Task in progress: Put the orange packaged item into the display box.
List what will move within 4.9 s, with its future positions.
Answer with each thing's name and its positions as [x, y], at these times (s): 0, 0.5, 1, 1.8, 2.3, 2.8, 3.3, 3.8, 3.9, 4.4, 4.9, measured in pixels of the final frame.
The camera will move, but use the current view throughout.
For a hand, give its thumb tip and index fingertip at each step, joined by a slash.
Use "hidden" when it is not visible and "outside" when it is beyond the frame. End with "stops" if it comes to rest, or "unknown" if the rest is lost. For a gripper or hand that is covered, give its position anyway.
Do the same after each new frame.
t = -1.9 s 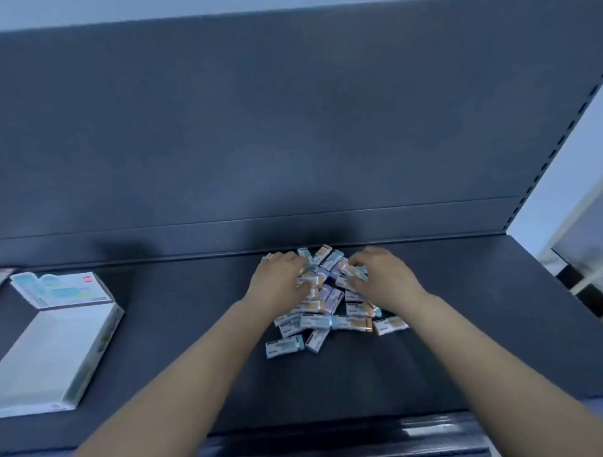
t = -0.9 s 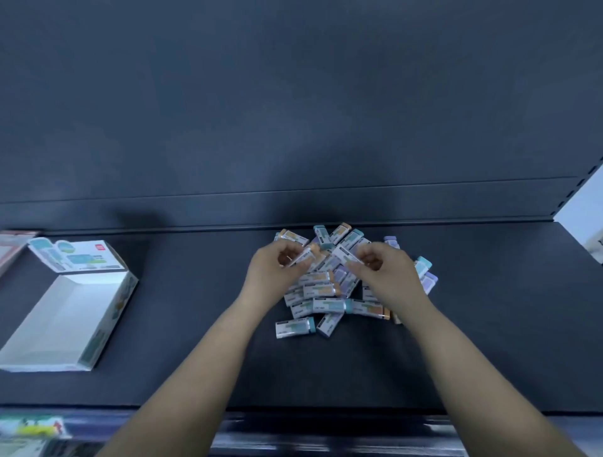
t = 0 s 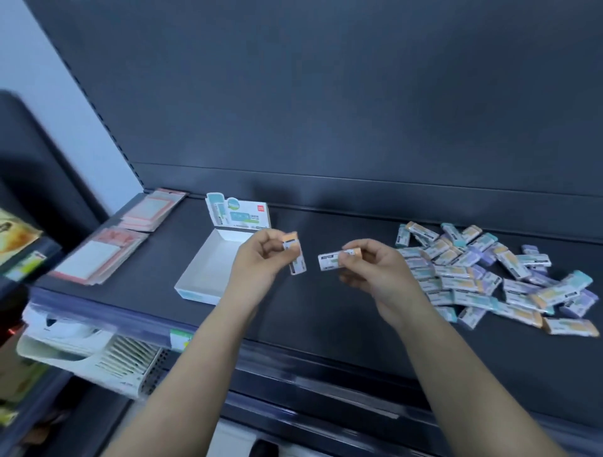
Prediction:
orange-sleeved eraser: [294, 253] [217, 239] [210, 241] [223, 263] [231, 261] [232, 257] [236, 249] [238, 243] [237, 242] [231, 243] [231, 243]
orange-sleeved eraser: [339, 259] [253, 244] [239, 247] [246, 258] [248, 249] [247, 258] [246, 250] [251, 245] stops
left hand: [297, 247]/[290, 243] [220, 234]/[214, 226] [219, 240]/[209, 231] [216, 248]/[218, 242] [230, 258]/[234, 253] [225, 254]/[228, 253] [222, 244]/[226, 246] [220, 237]/[225, 241] [220, 238]/[224, 241] [271, 248]/[274, 243] [425, 283]/[430, 257]
right hand: [336, 255]/[340, 251] [250, 240]/[257, 232] [236, 247]/[230, 237] [244, 256]/[247, 263] [247, 246]/[240, 243] [254, 253]/[246, 261] [258, 251]/[247, 253] [260, 248]/[250, 250] [261, 249]/[249, 250] [305, 245]/[317, 236] [474, 298]/[482, 280]

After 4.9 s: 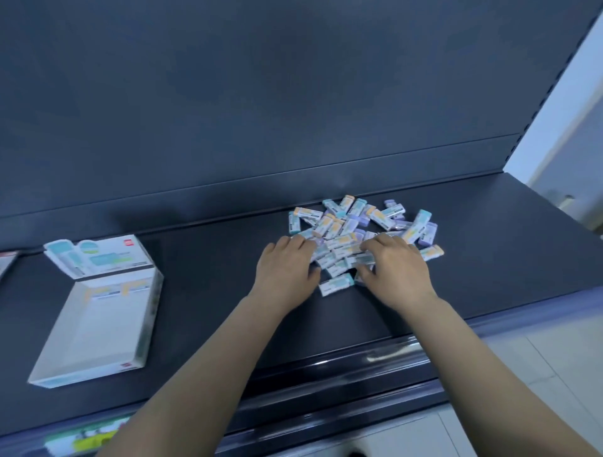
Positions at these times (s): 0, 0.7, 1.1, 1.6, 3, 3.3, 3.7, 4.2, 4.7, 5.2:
orange-sleeved eraser: [341, 241] [345, 240] [338, 240] [285, 242] [81, 315] [95, 316] [98, 319] [103, 312] [103, 306] [102, 303]
orange-sleeved eraser: [347, 251] [347, 251] [349, 246] [310, 251] [123, 312] [126, 311] [127, 312] [127, 305] [126, 299] [128, 297]
left hand: [318, 261]/[316, 235] [348, 247]/[338, 231] [356, 246]/[339, 230] [289, 242]/[289, 231] [75, 308]/[76, 302] [85, 307]/[84, 302] [86, 311]/[91, 307] [92, 310]/[90, 308] [85, 300]/[85, 303] [86, 301]/[84, 305]
right hand: [358, 259]/[360, 242] [354, 245]/[364, 248] [349, 243]/[351, 238] [305, 236]/[302, 225] [114, 311]/[113, 311] [120, 314]/[123, 301] [121, 311]/[122, 312] [139, 300]/[134, 308] [143, 296]/[135, 298] [142, 292]/[139, 296]

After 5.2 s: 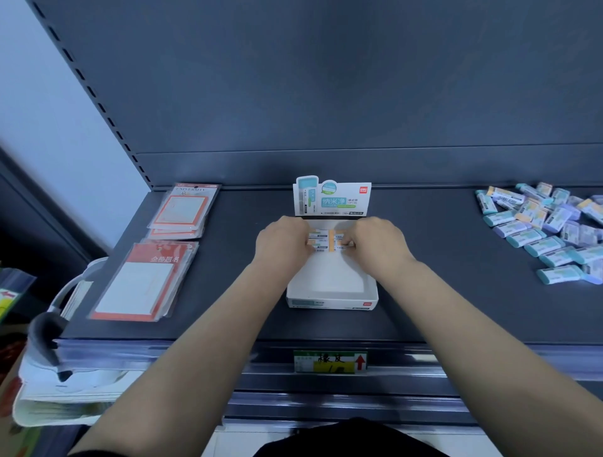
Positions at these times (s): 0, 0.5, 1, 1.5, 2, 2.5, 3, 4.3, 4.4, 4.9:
orange-sleeved eraser: outside outside outside outside outside outside outside [318, 243] [318, 244] [315, 256]
orange-sleeved eraser: outside outside outside outside outside outside outside [351, 240] [348, 240] [339, 255]
left hand: [307, 240]/[301, 243] [381, 218]/[369, 218] [592, 242]/[575, 223] outside outside outside outside [323, 234]/[318, 228] [319, 235]/[308, 232] [315, 248]/[305, 244]
right hand: [357, 242]/[347, 245] [414, 221]/[410, 209] outside outside outside outside outside [350, 234]/[366, 237] [348, 235]/[361, 238] [334, 248]/[342, 253]

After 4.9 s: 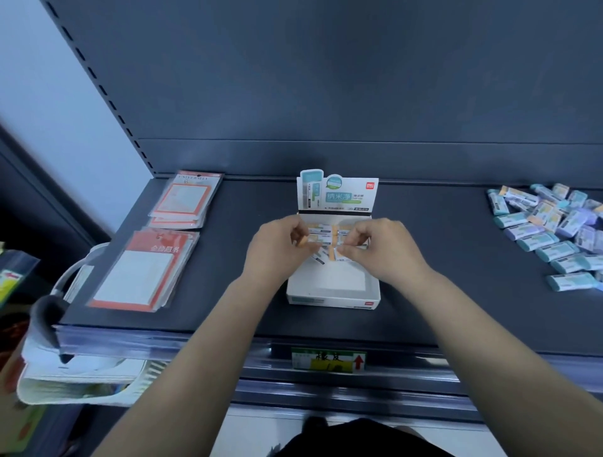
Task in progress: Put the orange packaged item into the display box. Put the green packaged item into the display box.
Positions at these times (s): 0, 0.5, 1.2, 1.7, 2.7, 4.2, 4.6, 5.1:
orange-sleeved eraser: outside outside outside outside outside outside outside [460, 214]
orange-sleeved eraser: outside outside outside outside outside outside outside [520, 215]
left hand: [318, 244]/[308, 239] [320, 244]/[312, 237] [316, 254]/[307, 251] [313, 251]/[306, 252] [587, 241]/[568, 220] outside outside [459, 204]/[463, 208]
right hand: [338, 244]/[345, 250] [339, 248]/[344, 244] [348, 255]/[351, 250] [353, 254]/[365, 256] outside outside outside [503, 220]/[519, 214]

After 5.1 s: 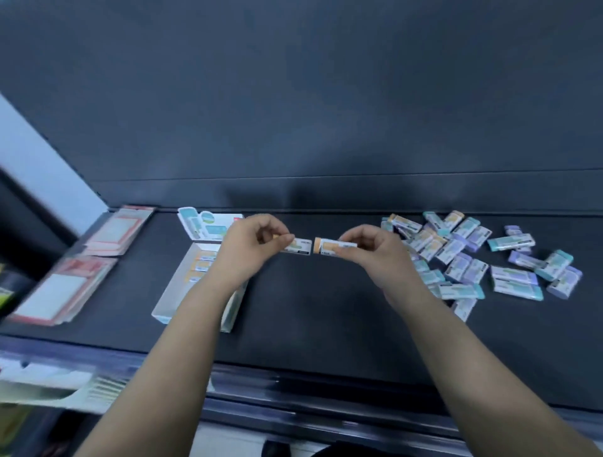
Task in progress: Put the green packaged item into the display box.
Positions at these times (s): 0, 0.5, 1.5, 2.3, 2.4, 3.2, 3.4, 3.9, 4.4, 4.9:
orange-sleeved eraser: [296, 245] [198, 259] [194, 286] stops
orange-sleeved eraser: [334, 247] [229, 257] [214, 284] [221, 293] stops
left hand: [294, 236]/[290, 240] [204, 250]/[197, 254] [197, 273]/[198, 274] [195, 289]/[188, 292] [194, 288]/[187, 293] [254, 252]/[258, 245] [315, 253]/[316, 242] [422, 246]/[416, 234] [434, 230]/[423, 224] [432, 240]/[429, 232]
right hand: [332, 251]/[338, 245] [234, 259]/[239, 255] [224, 281]/[222, 279] [222, 288]/[229, 281] [222, 293]/[229, 286] [276, 261]/[285, 251] [341, 265]/[350, 256] [470, 258]/[471, 252] [468, 219]/[467, 214] [449, 216]/[460, 212]

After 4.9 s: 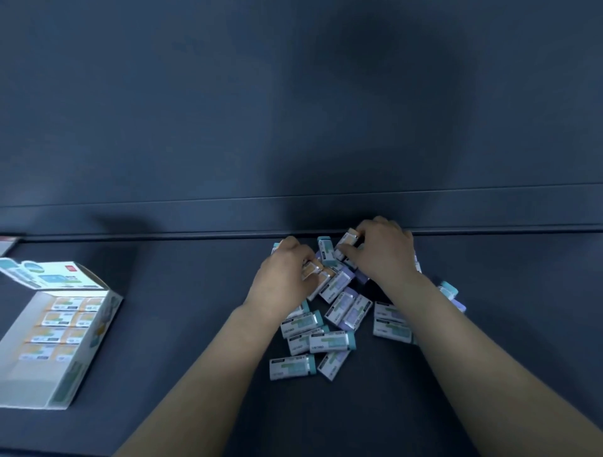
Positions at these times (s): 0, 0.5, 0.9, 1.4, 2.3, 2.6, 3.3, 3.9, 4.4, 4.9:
orange-sleeved eraser: [311, 269] [281, 262] [166, 291] outside outside outside outside outside outside outside
orange-sleeved eraser: [347, 242] [324, 245] [226, 275] [61, 315] [29, 368] [38, 375] [42, 378] [40, 378] [33, 391] [33, 391]
left hand: [315, 273]/[314, 263] [289, 265]/[284, 253] [186, 272]/[166, 272] [25, 304]/[8, 305] [17, 361]/outside [21, 360]/[22, 360] [22, 374]/[28, 373] [19, 381]/[32, 367] [75, 327]/[97, 301] [237, 343]/[245, 306]
right hand: [341, 240]/[356, 233] [317, 242]/[313, 236] [212, 274]/[214, 271] [49, 316]/[46, 309] [29, 368]/[20, 365] [36, 372]/[37, 368] [42, 370]/[53, 360] [39, 375]/[57, 360] [124, 348]/[145, 326] [306, 375]/[320, 340]

